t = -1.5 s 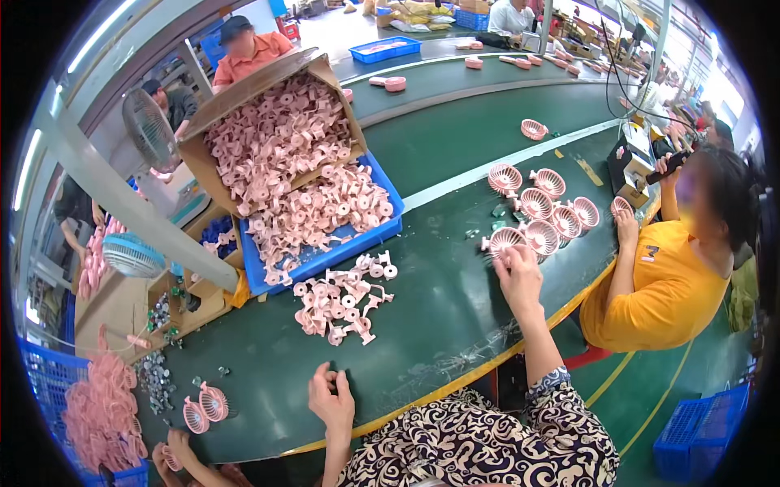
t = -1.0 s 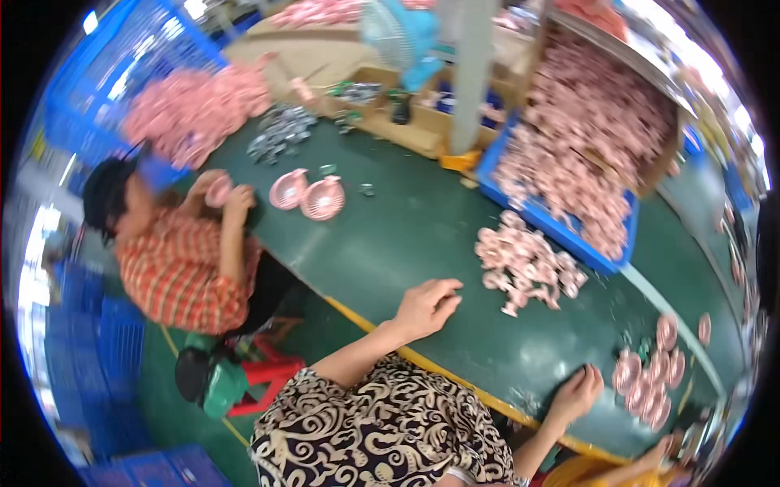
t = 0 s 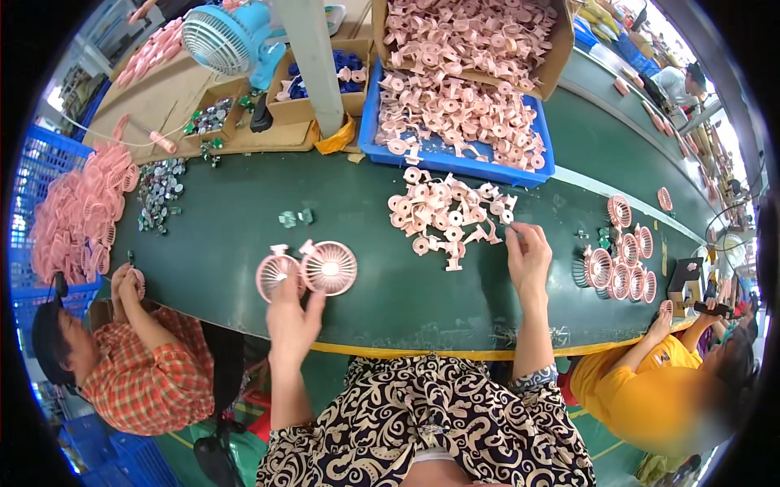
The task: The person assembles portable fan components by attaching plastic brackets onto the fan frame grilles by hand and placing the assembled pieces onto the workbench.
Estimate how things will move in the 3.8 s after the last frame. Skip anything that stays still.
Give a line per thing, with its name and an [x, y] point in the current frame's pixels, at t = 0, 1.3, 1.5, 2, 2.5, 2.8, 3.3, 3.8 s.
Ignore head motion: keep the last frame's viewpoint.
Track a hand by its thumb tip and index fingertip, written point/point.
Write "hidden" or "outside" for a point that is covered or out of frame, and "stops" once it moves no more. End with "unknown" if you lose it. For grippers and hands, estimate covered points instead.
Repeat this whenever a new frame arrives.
pink round fan grille: [329, 268] [441, 298] [436, 298] [447, 303] [445, 303] [446, 302] [496, 294] [586, 300]
pink round fan grille: [279, 278] [319, 289] stops
pink plastic bracket: hidden [511, 275] [510, 276] [445, 303] [430, 304] hidden hidden hidden
left hand: [320, 291]/[295, 267] [406, 312]/[416, 272] [399, 300]/[397, 275] [404, 304]/[403, 299] [405, 303]/[402, 304] [423, 294]/[408, 278] [383, 287]/[377, 265] [304, 286]/[298, 275]
right hand: [509, 232]/[513, 225] [515, 277]/[525, 265] [516, 281]/[523, 268] [451, 308]/[461, 294] [438, 306]/[444, 302] [440, 306]/[445, 303] [480, 318]/[492, 294] [550, 261]/[559, 259]

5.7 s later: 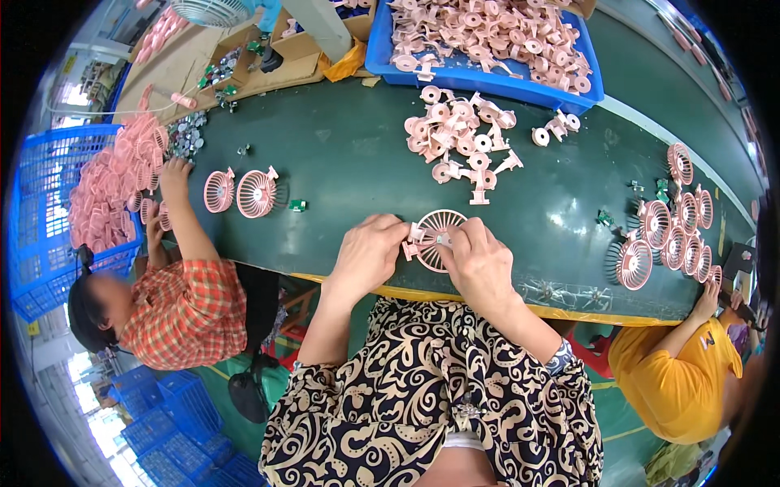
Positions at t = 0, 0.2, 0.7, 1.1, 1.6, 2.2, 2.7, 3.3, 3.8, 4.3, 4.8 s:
pink round fan grille: [442, 240] [444, 239] [440, 237] [440, 236] [438, 235] [436, 234] [460, 243] [457, 246] [609, 189] [634, 160] [634, 160]
left hand: [399, 247]/[405, 237] [399, 248]/[397, 241] [399, 249]/[398, 242] [398, 243]/[399, 239] [406, 233]/[389, 220] [408, 230]/[387, 203] [447, 242]/[415, 206] [438, 238]/[418, 209] [433, 332]/[441, 314] [145, 235]/[136, 216] [228, 234]/[222, 212]
right hand: [442, 248]/[451, 229] [444, 247]/[452, 229] [444, 252]/[447, 233] [443, 245]/[443, 232] [438, 250]/[436, 237] [439, 246]/[438, 233] [461, 249]/[460, 236] [455, 252]/[464, 248] [591, 221]/[605, 210] [546, 269]/[551, 263] [552, 265]/[554, 260]

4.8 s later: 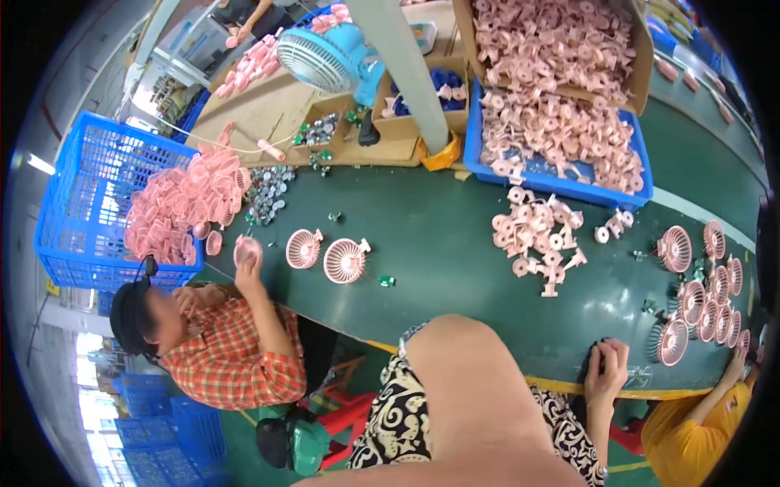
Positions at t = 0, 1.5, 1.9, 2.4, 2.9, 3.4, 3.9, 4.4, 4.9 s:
pink round fan grille: [345, 261] [345, 261] [345, 261] [345, 261] [345, 261] [345, 261] [345, 261] [419, 289] [491, 318]
pink round fan grille: [302, 248] [302, 248] [302, 248] [302, 248] [302, 248] [302, 248] [302, 248] [385, 247] [409, 246]
pink round fan grille: hidden [320, 237] [320, 237] [320, 237] [320, 237] [320, 237] [320, 237] [387, 242] [412, 244]
pink plastic bracket: [552, 281] [552, 281] [552, 281] [552, 281] [552, 281] [552, 281] [560, 263] [577, 311] [593, 315]
left hand: [312, 293]/[309, 272] [277, 210]/[281, 193] [299, 269]/[300, 240] [393, 271]/[395, 219] [356, 399]/[335, 313] [355, 278]/[348, 262] [322, 247]/[301, 237] [413, 281]/[391, 254] [505, 336]/[482, 280]
right hand: [601, 349]/[603, 345] [601, 345]/[603, 342] [602, 349]/[605, 346] [600, 350]/[603, 348] [598, 340]/[602, 338] [557, 296]/[563, 286] [563, 272]/[569, 267] [572, 306]/[574, 296] [598, 311]/[608, 297]

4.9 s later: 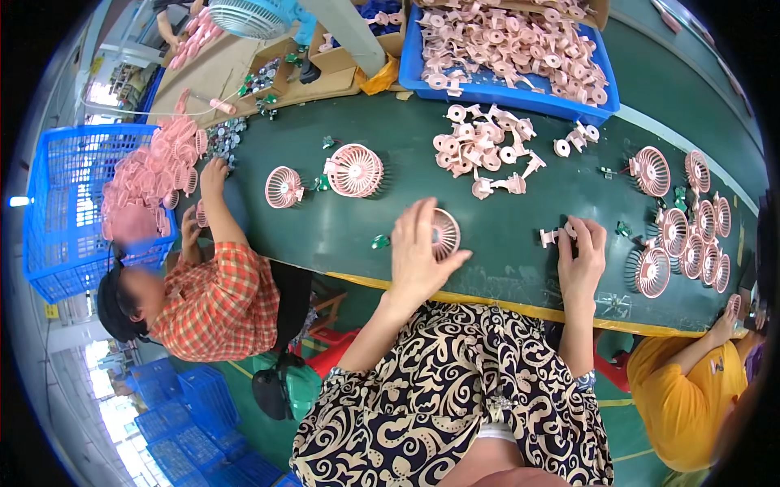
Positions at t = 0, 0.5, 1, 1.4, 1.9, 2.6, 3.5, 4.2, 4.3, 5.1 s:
pink round fan grille: [435, 234] [462, 249] [481, 257] [485, 262] [484, 262] [484, 261] [482, 260] [484, 262] [485, 262] [628, 233]
pink plastic bracket: [558, 234] [560, 231] [529, 239] [471, 258] [470, 260] hidden hidden hidden hidden hidden
left hand: [465, 256]/[431, 198] [427, 257]/[423, 219] [439, 256]/[437, 250] [442, 258]/[443, 254] [443, 258]/[442, 258] [464, 254]/[446, 254] [460, 252]/[452, 231] [465, 257]/[454, 235] [466, 256]/[454, 234] [360, 162]/[330, 135]
right hand: [566, 230]/[575, 215] [564, 236]/[574, 223] [533, 249]/[541, 230] [483, 267]/[491, 261] [482, 269]/[488, 261] [483, 266]/[490, 264] [484, 266]/[489, 263] [483, 267]/[488, 260] [485, 268]/[490, 262] [610, 249]/[624, 240]

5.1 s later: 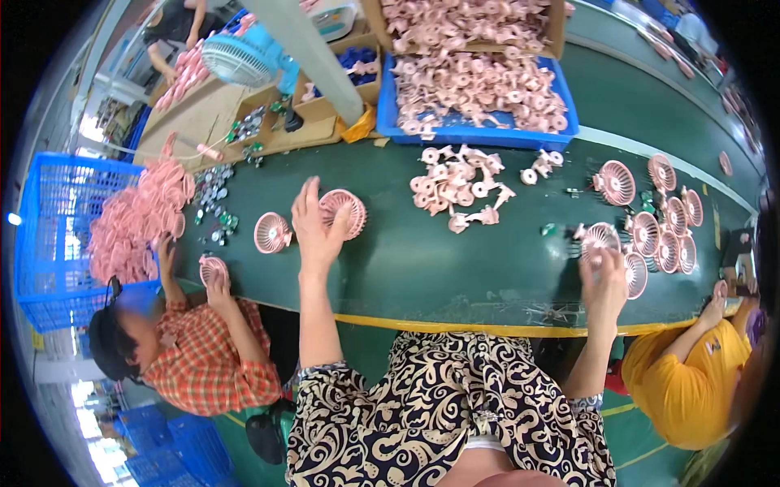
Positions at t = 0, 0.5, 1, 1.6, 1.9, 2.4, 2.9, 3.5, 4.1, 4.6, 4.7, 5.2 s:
pink round fan grille: [600, 245] [618, 236] stops
pink round fan grille: [341, 217] [372, 241] [371, 241] [378, 240] [378, 240] [378, 240] [378, 240] [378, 240] [378, 240] [457, 269] stops
pink round fan grille: [341, 212] [372, 236] [360, 235] [460, 272] [473, 269] [469, 275] [468, 275] [468, 275] [583, 237] [588, 231] stops
pink plastic bracket: [551, 159] [551, 159] [528, 186] [518, 220] [521, 238] [459, 272] [455, 275] hidden hidden hidden hidden hidden
pink plastic bracket: hidden hidden hidden hidden [475, 218] [475, 218] [475, 218] [475, 218] [475, 218] [463, 213] [469, 219] [492, 248]
left hand: [347, 206]/[319, 181] [375, 258]/[331, 235] [376, 255]/[333, 224] [453, 301]/[445, 246] [442, 282]/[437, 259] [433, 277]/[431, 269] [430, 275]/[428, 274] [449, 268]/[431, 251] [401, 259]/[360, 224] [450, 297]/[431, 250] [446, 298]/[433, 252] [424, 281]/[418, 267]
right hand: [585, 263]/[597, 252] [562, 182]/[561, 168] [531, 199]/[538, 192] [523, 236]/[532, 226] [521, 252]/[530, 236] [470, 281]/[475, 269] [469, 282]/[471, 271] [468, 284]/[472, 276] [568, 253]/[582, 241] [489, 211]/[497, 212] [488, 208]/[495, 208] [506, 205]/[514, 203]

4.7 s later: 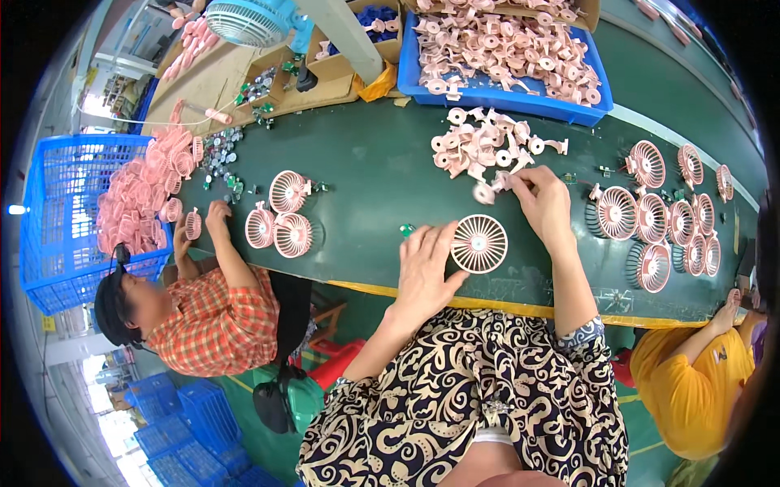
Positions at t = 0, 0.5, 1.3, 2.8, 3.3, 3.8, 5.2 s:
pink round fan grille: [479, 243] [478, 245] [483, 247] [494, 251] [490, 248] [531, 263] [676, 253]
pink round fan grille: [260, 228] [260, 228] [260, 228] [260, 228] [260, 228] [260, 228] [310, 225]
pink plastic bracket: [492, 189] [520, 223] [520, 223] [520, 223] [520, 223] [520, 223] hidden
pink plastic bracket: hidden [540, 166] [549, 250] hidden hidden [514, 258] hidden
left hand: [463, 272]/[452, 222] [440, 253]/[435, 238] [440, 247]/[439, 245] [472, 245]/[455, 222] [474, 244]/[455, 217] [466, 248]/[454, 221] [326, 234]/[315, 232]
right hand: [511, 179]/[518, 179] [531, 177]/[539, 176] [554, 257]/[560, 243] [491, 256]/[492, 252] [490, 252]/[490, 244] [511, 292]/[528, 259] [631, 252]/[643, 248]

